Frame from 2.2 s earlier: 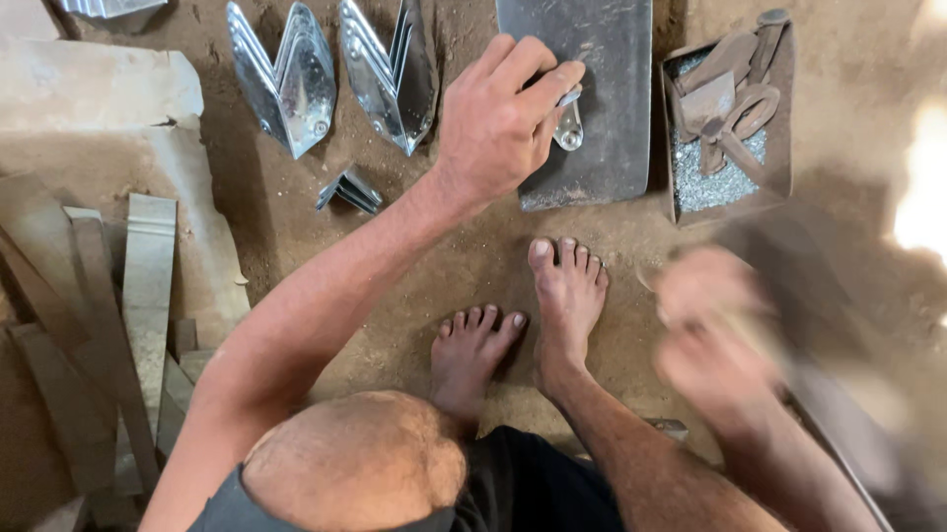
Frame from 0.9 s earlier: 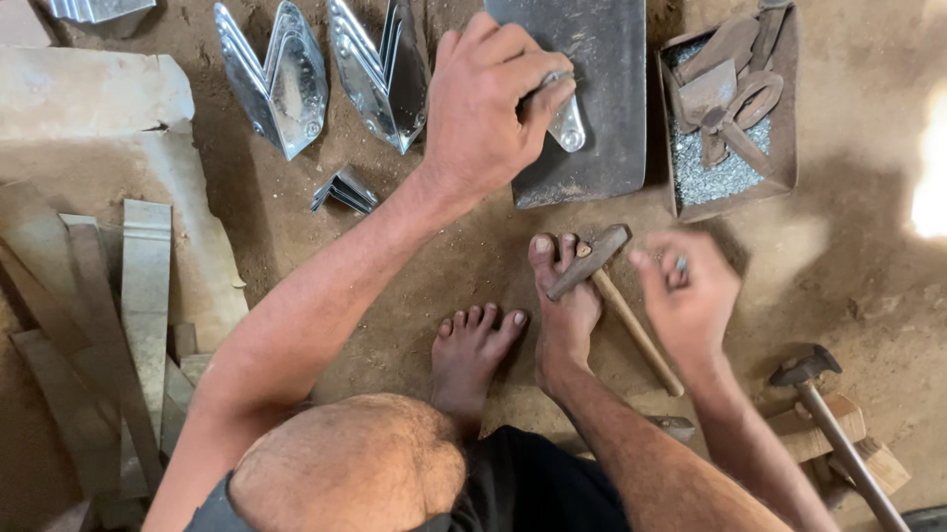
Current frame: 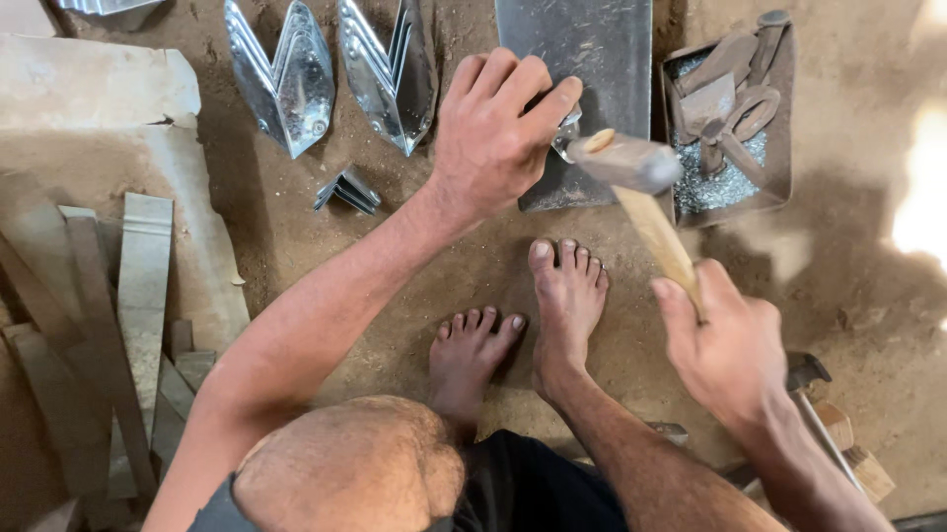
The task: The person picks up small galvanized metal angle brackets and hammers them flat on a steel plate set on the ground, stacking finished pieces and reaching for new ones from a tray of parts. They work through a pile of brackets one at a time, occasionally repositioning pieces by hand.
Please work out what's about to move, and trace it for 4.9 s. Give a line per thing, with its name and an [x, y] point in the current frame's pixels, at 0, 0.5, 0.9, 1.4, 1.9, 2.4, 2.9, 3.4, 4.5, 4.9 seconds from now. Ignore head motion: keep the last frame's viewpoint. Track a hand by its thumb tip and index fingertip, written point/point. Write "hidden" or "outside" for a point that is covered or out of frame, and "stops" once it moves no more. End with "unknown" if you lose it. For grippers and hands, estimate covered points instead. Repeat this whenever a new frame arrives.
wooden-handled cross-peen hammer: [645, 210] [693, 262] [677, 250] [670, 187] [633, 171] [679, 222] [848, 364] [628, 294] [623, 288] [623, 285]
small galvanized angle bracket: [567, 127] [568, 122] [564, 113] [563, 90] [562, 91] [561, 92] [565, 82] [516, 63] [461, 194] hidden
small galvanized angle bracket: hidden hidden hidden hidden hidden hidden hidden outside outside [567, 116]
left hand: [553, 117]/[574, 81] [573, 98]/[578, 71] [558, 91]/[576, 59] [547, 74]/[569, 39] [549, 77]/[566, 35] [557, 68]/[566, 37] [565, 59]/[572, 23] [538, 77]/[538, 85] outside [571, 85]/[571, 71]
right hand: [663, 292]/[694, 302] [678, 301]/[700, 296] [666, 294]/[691, 283] [655, 294]/[655, 293] [637, 260]/[644, 271] [655, 270]/[676, 262] [722, 342]/[722, 334] [635, 328]/[653, 328] [610, 196]/[614, 171] [623, 326]/[639, 330]

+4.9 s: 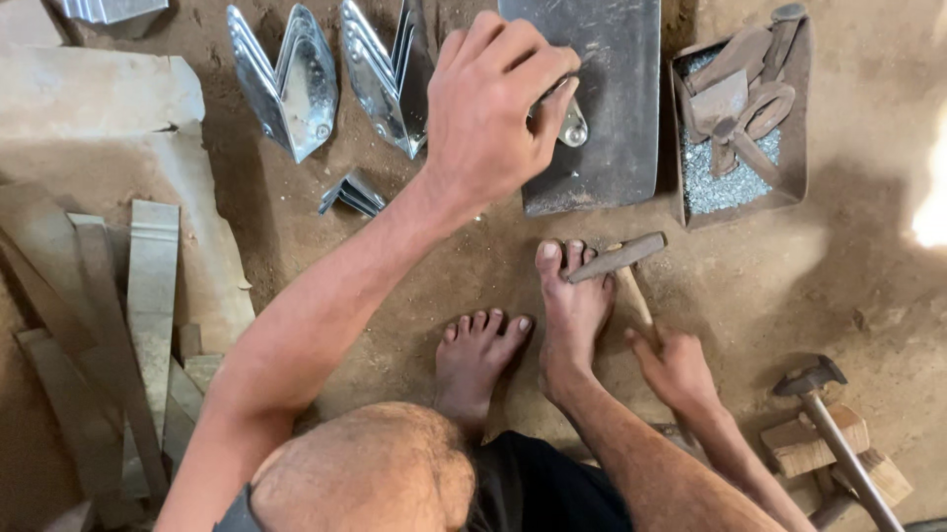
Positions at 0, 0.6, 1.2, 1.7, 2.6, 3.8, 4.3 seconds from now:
wooden-handled cross-peen hammer: [630, 288] [703, 283] [655, 255] [642, 221] [623, 208] [638, 288] [627, 292]
small galvanized angle bracket: [568, 114] [545, 123] [551, 138] [550, 135] [558, 120] [592, 117] [572, 110]
left hand: [572, 81]/[572, 66] [548, 97]/[546, 80] [540, 126]/[554, 89] [537, 115]/[551, 84] [543, 122]/[564, 78] [581, 93]/[585, 62] [580, 82]/[581, 67]
right hand: [630, 330]/[648, 334] [687, 331]/[697, 326] [646, 289]/[662, 265] [646, 279]/[667, 272] [628, 265]/[657, 272] [654, 304]/[656, 302] [657, 242]/[659, 235]

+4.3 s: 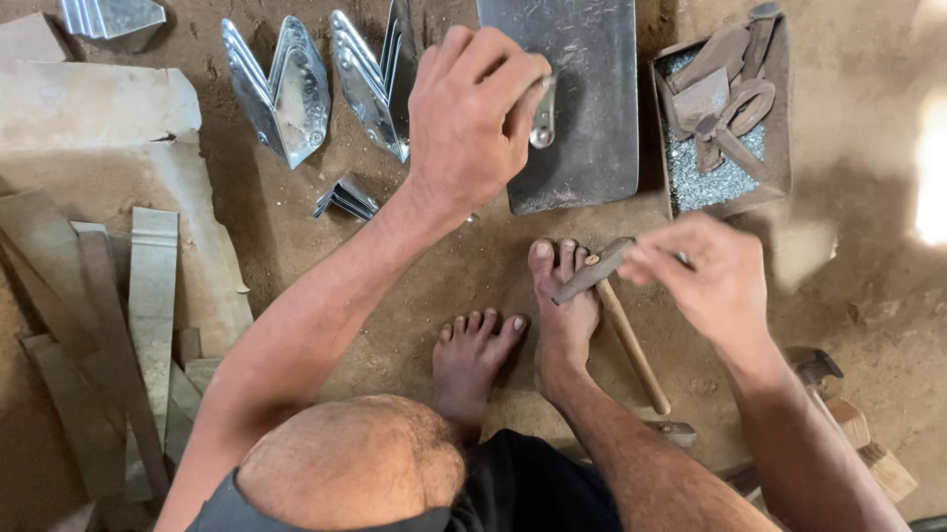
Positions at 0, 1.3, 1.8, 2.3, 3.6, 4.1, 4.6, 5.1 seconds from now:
wooden-handled cross-peen hammer: [611, 303] [676, 248] [714, 302] [639, 269] [631, 295] stops
small galvanized angle bracket: [542, 112] [561, 135] [552, 110] [534, 121] [455, 209] hidden hidden hidden
left hand: [548, 82]/[547, 66] [549, 116]/[567, 85] [543, 93]/[558, 61] [525, 102]/[540, 75] unknown
right hand: [640, 249]/[643, 242] [662, 284]/[684, 282] [673, 321]/[699, 327] [639, 309]/[658, 305] [577, 195]/[593, 166] [614, 318]/[638, 301] stops

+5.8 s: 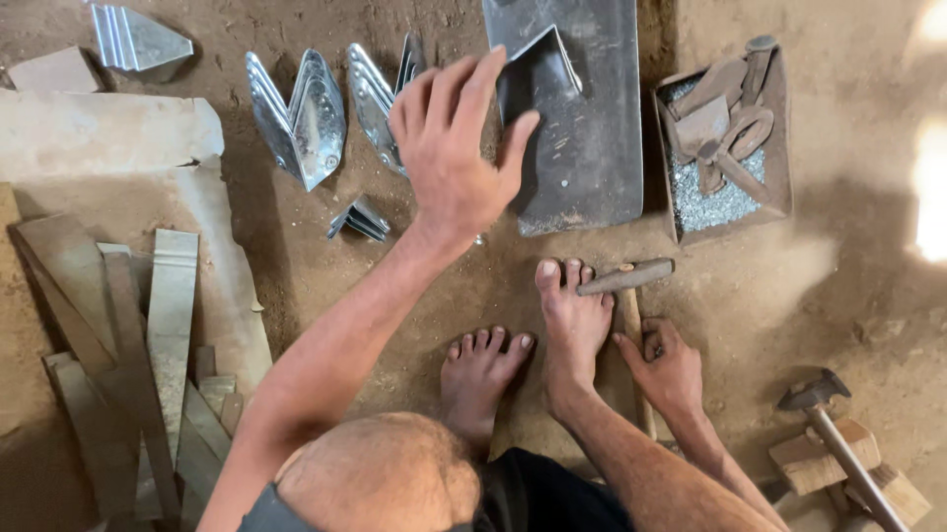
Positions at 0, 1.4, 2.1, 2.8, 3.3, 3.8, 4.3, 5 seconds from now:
wooden-handled cross-peen hammer: [632, 310] [632, 310] [632, 310] [632, 310] [632, 310] [632, 310] [632, 310] [650, 339]
small galvanized angle bracket: [550, 49] [602, 214] [577, 308] [571, 328] [581, 337] [583, 237] [571, 73] [565, 191]
left hand: [532, 104]/[500, 51] [560, 204]/[567, 185] [574, 325]/[593, 283] [551, 334]/[573, 305] [562, 347]/[587, 319] [567, 259]/[582, 223] [547, 154]/[581, 122] [565, 169]/[569, 146]
right hand: [614, 334]/[641, 325] [598, 280]/[597, 189] [580, 323]/[547, 290] [580, 344]/[545, 323] [601, 344]/[563, 333] [590, 274]/[571, 206] [656, 161]/[696, 92] [655, 398]/[670, 414]

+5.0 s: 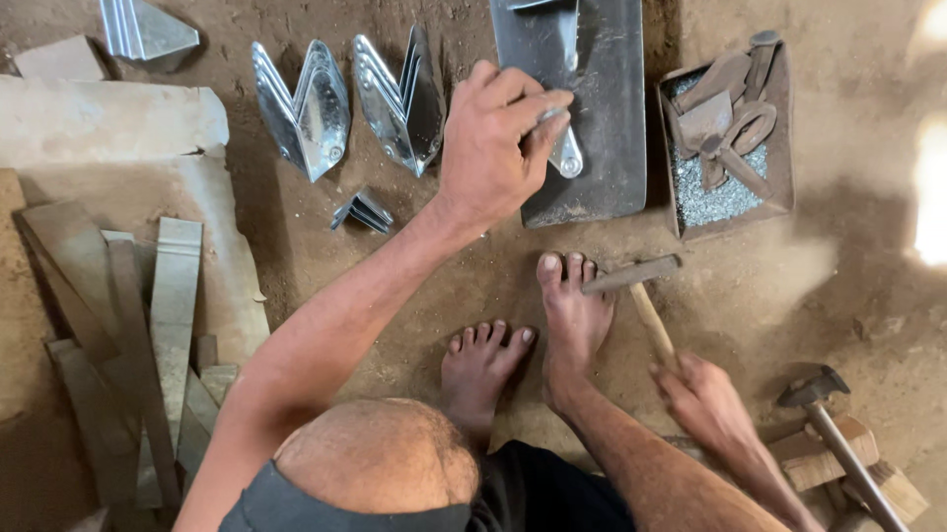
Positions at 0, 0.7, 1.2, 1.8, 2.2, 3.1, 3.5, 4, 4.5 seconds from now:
wooden-handled cross-peen hammer: [645, 307] [654, 247] [633, 243] [691, 297] [652, 259] [784, 406] [637, 305] [623, 315] [623, 315]
small galvanized angle bracket: [562, 143] [560, 162] [559, 161] [563, 160] [563, 161] [564, 153] [568, 162] [548, 164] [553, 141]
left hand: [563, 122]/[567, 97] [552, 150]/[566, 111] [547, 151]/[566, 113] [551, 151]/[567, 112] [551, 150]/[570, 113] [557, 144]/[573, 108] [564, 135]/[565, 109] [542, 153]/[552, 134] [550, 126]/[554, 105]
right hand: [649, 364]/[664, 380] [664, 306]/[685, 313] [652, 308]/[678, 311] [657, 319]/[676, 309] [658, 312]/[679, 313] [656, 357]/[672, 334] [657, 329]/[667, 338] [659, 302]/[650, 291] [575, 190]/[599, 184]

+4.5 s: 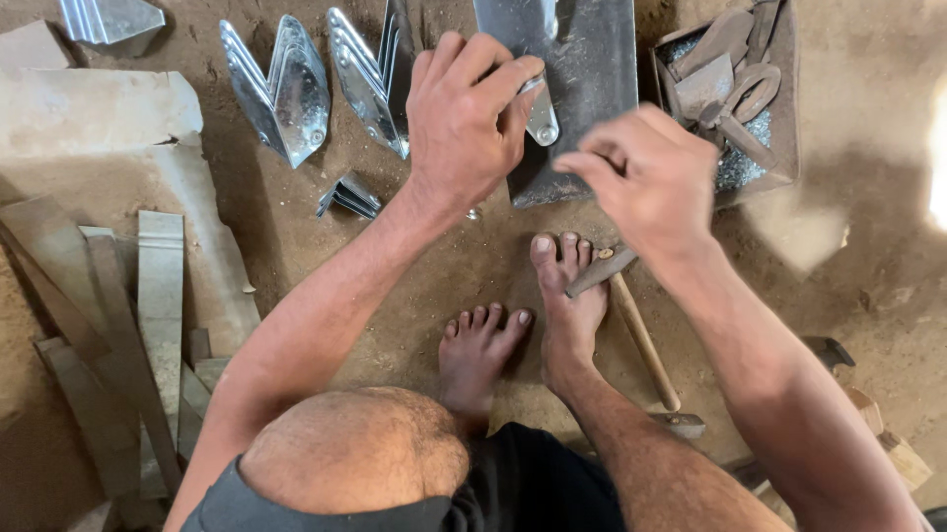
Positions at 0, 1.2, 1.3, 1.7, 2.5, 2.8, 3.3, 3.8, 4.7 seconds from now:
wooden-handled cross-peen hammer: [624, 303] [682, 241] [691, 252] [659, 232] [631, 203] [733, 300] [645, 266] [629, 308] [629, 308]
small galvanized angle bracket: [539, 109] [558, 129] [559, 127] [558, 130] [555, 127] [553, 126] [550, 127] [462, 239] [454, 216]
left hand: [535, 91]/[537, 66] [548, 113]/[570, 74] [547, 115]/[569, 74] [543, 112]/[570, 74] [548, 110]/[568, 74] [546, 107]/[564, 73] [550, 105]/[558, 81] [465, 238]/[480, 218] [509, 12]/outside
right hand: [566, 164]/[593, 157] [671, 283]/[693, 280] [667, 284]/[694, 279] [662, 293]/[690, 312] [645, 279]/[678, 289] [654, 320]/[678, 305] [643, 308]/[663, 304] [659, 300]/[652, 292] [619, 243]/[632, 227]

